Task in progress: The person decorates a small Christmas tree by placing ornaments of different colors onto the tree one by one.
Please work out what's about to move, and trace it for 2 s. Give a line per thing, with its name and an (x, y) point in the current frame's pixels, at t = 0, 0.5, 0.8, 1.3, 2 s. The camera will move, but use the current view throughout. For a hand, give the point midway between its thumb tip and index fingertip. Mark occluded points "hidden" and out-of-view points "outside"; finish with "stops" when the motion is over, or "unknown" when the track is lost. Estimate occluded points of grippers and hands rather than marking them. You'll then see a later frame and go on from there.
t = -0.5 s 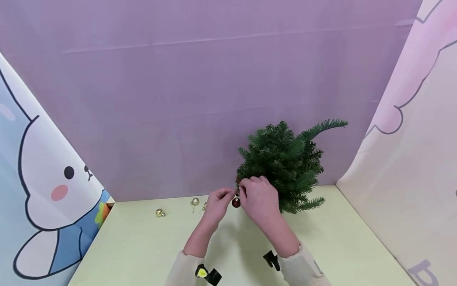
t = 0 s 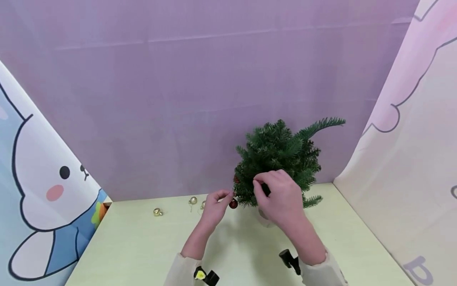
left hand: (232, 196) (217, 208) (199, 217) (197, 225) (181, 227)
right hand: (252, 181) (279, 175) (305, 166) (320, 142) (302, 141)

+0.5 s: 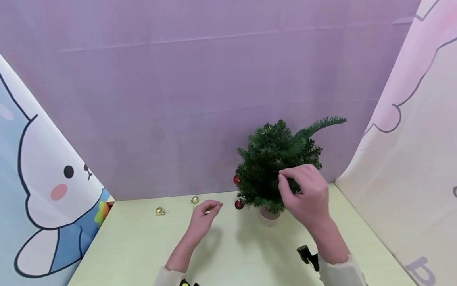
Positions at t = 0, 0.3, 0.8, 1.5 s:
left hand: (219, 207) (200, 216) (199, 224) (183, 226)
right hand: (280, 174) (306, 165) (321, 141) (304, 141)

